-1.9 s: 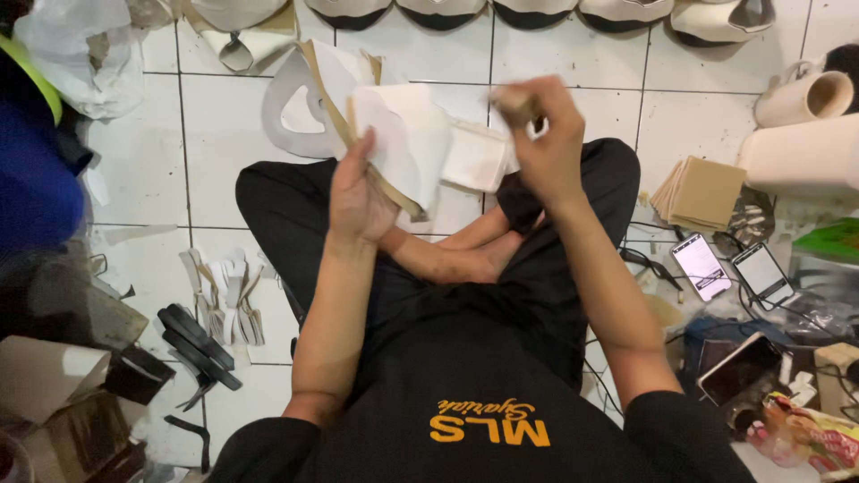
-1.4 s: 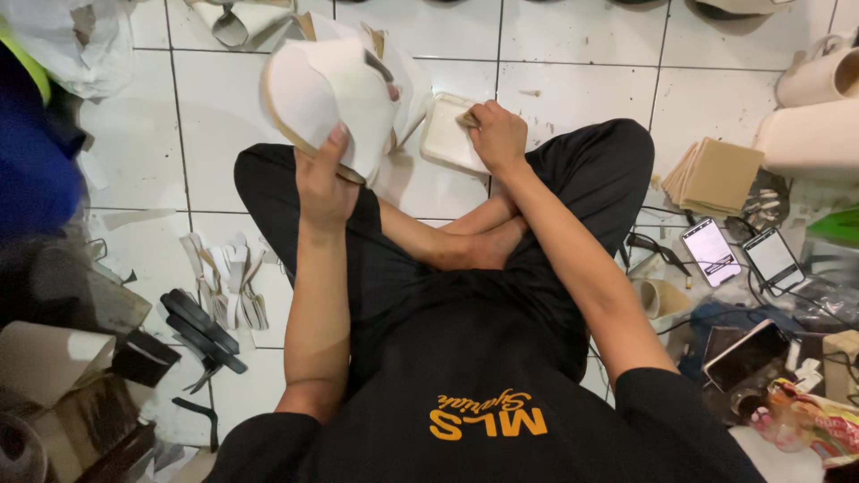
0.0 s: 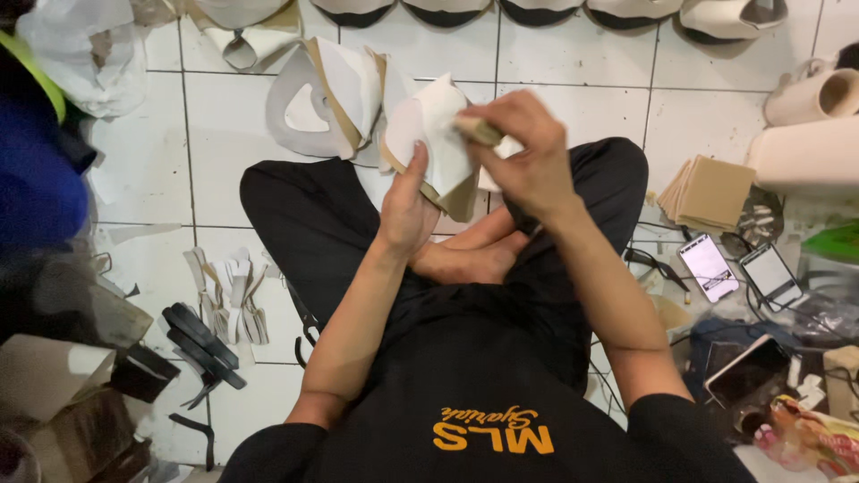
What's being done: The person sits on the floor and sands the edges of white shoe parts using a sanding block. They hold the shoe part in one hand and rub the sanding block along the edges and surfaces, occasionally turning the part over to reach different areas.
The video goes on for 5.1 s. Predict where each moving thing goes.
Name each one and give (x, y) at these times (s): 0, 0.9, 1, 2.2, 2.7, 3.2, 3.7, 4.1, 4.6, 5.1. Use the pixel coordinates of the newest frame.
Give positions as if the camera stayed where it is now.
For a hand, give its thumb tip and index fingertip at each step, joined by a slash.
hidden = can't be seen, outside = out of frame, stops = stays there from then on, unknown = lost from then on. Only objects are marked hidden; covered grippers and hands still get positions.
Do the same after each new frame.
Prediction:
white and tan shoe upper: (432, 145) (424, 146) (429, 146) (449, 160) (437, 150) (430, 144) (453, 154) (450, 146) (461, 178) (470, 190)
small tan sanding block: (478, 129) (454, 186) (496, 136) (528, 141) (491, 166) (481, 170) (512, 146) (450, 202) (509, 174) (549, 177)
left hand: (419, 153)/(441, 123) (380, 140)/(455, 126) (382, 145)/(449, 123) (388, 145)/(444, 123) (388, 140)/(449, 109) (385, 151)/(435, 113) (389, 152)/(441, 123) (390, 152)/(442, 124) (394, 151)/(450, 135) (404, 152)/(460, 146)
right hand: (464, 143)/(465, 119) (458, 179)/(454, 164) (472, 158)/(476, 158) (510, 139)/(519, 134) (470, 163)/(483, 161) (465, 172)/(476, 170) (489, 156)/(505, 157) (459, 188)/(465, 193) (499, 161)/(505, 163) (540, 169)/(533, 172)

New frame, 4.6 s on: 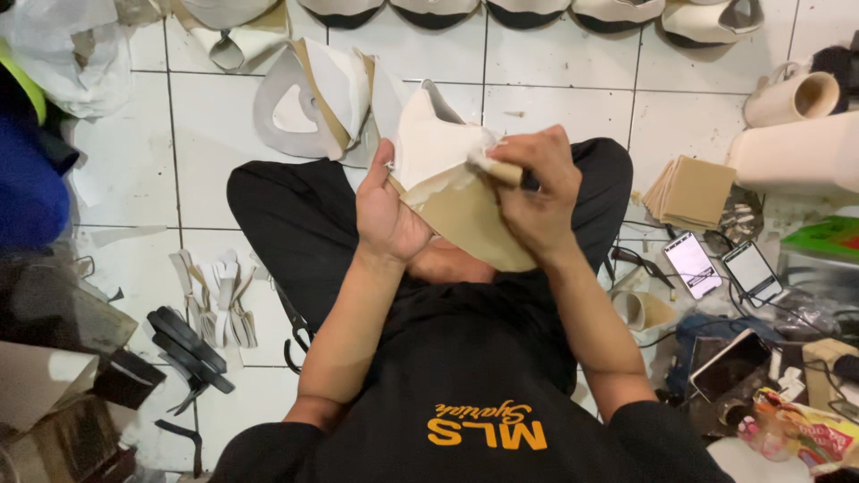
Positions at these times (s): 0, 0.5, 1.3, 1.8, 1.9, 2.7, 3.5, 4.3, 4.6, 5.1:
white and tan shoe upper: (452, 174) (461, 186) (456, 178) (446, 166) (443, 158) (450, 148) (446, 159) stops
small tan sanding block: (499, 169) (538, 172) (540, 170) (487, 179) (461, 209) (450, 216) (490, 139) (537, 117) (518, 131) (527, 141)
left hand: (385, 146)/(441, 131) (395, 147)/(451, 142) (397, 144)/(459, 141) (416, 149)/(480, 149) (420, 140)/(486, 143) (429, 148)/(487, 153) (439, 171)/(484, 160) (411, 168)/(438, 147) (396, 145)/(438, 134) (401, 140)/(445, 129)
right hand: (490, 156)/(496, 157) (530, 164)/(523, 167) (530, 170)/(516, 164) (504, 178)/(486, 170) (467, 210)/(458, 189) (455, 194)/(451, 195) (480, 139)/(481, 136) (520, 119)/(523, 112) (500, 141)/(515, 131) (513, 141)/(526, 138)

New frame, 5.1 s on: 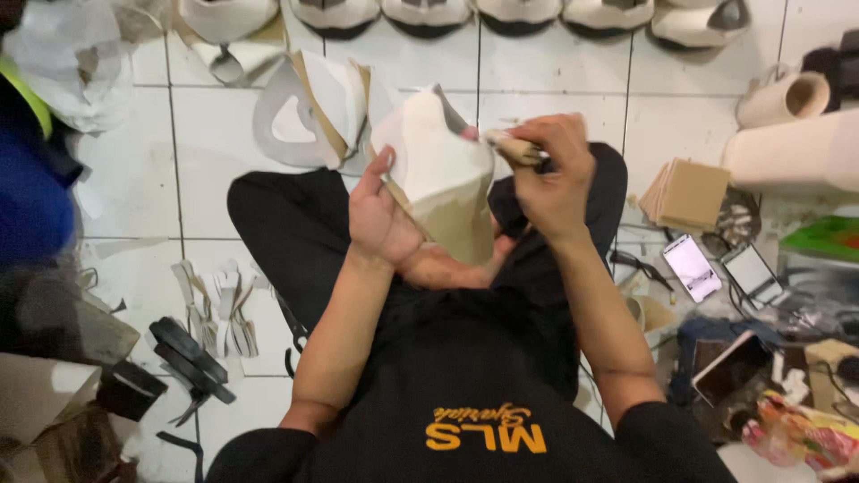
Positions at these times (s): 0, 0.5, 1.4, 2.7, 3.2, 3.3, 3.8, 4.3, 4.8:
white and tan shoe upper: (440, 172) (441, 155) (416, 155) (419, 162) (416, 167) (418, 168) (419, 172) (417, 173) (421, 158)
small tan sanding block: (517, 149) (483, 156) (462, 186) (482, 133) (502, 113) (486, 131) (525, 142) (522, 115) (544, 122)
left hand: (397, 151)/(440, 139) (416, 149)/(470, 139) (414, 165)/(423, 136) (441, 187)/(437, 148) (439, 189)/(426, 149) (443, 187)/(430, 144) (421, 178)/(414, 140) (400, 171)/(406, 143) (401, 168)/(412, 120)
right hand: (503, 149)/(516, 145) (471, 174)/(470, 166) (469, 181)/(455, 169) (468, 146)/(477, 139) (473, 127)/(499, 133) (467, 136)/(492, 141) (494, 151)/(509, 127) (496, 131)/(510, 128) (520, 130)/(529, 125)

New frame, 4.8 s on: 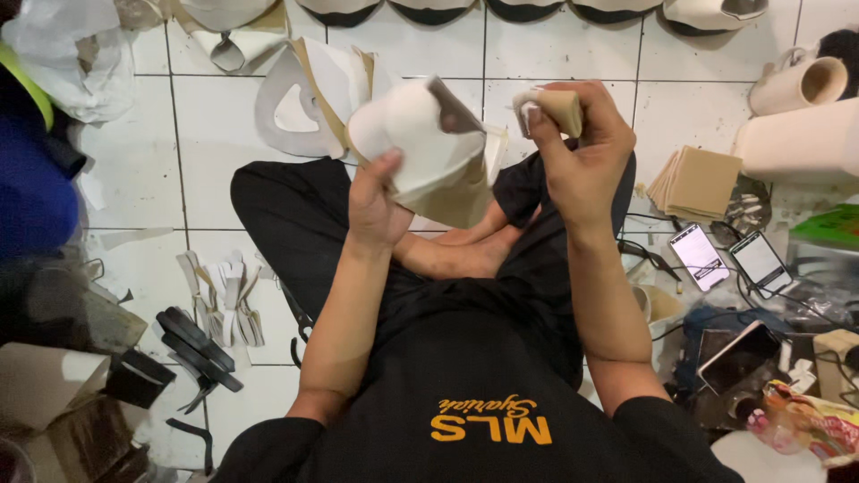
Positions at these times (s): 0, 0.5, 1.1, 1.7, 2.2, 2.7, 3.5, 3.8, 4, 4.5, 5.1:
white and tan shoe upper: (424, 150) (449, 169) (452, 162) (456, 166) (461, 177) (441, 157) (431, 174) (424, 161) (435, 169) (421, 165) (434, 168)
small tan sanding block: (550, 111) (525, 118) (496, 162) (507, 146) (533, 131) (526, 151) (527, 142) (508, 152) (536, 131) (496, 147) (505, 140)
left hand: (403, 160)/(415, 111) (396, 160)/(431, 140) (403, 141)/(454, 126) (405, 140)/(462, 122) (409, 156)/(449, 136) (405, 156)/(437, 129) (422, 174)/(415, 136) (439, 180)/(426, 135) (427, 185)/(422, 138) (448, 191)/(433, 146) (394, 160)/(437, 121)
right hand: (526, 120)/(535, 115) (502, 126)/(512, 119) (483, 160)/(485, 155) (489, 148)/(491, 142) (519, 136)/(528, 131) (502, 152)/(519, 134) (493, 150)/(503, 137) (488, 149)/(498, 137) (507, 134)/(518, 120) (470, 141)/(490, 133) (487, 152)/(491, 136)

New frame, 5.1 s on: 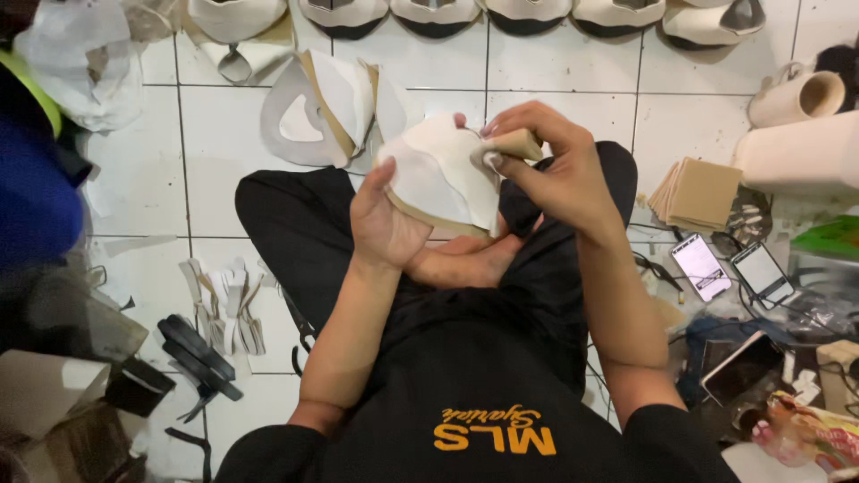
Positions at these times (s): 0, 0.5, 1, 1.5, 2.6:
white and tan shoe upper: (440, 172) (463, 179) (466, 187) (463, 170) (434, 160)
small tan sanding block: (513, 145) (502, 126) (531, 147) (502, 168) (514, 161)
left hand: (401, 164)/(444, 125) (450, 189)/(453, 153) (414, 153)/(460, 141) (411, 135)/(474, 131) (450, 188)/(436, 141)
right hand: (494, 157)/(499, 141) (484, 134)/(496, 113) (506, 149)/(515, 135) (485, 172)/(491, 162) (486, 158)/(498, 145)

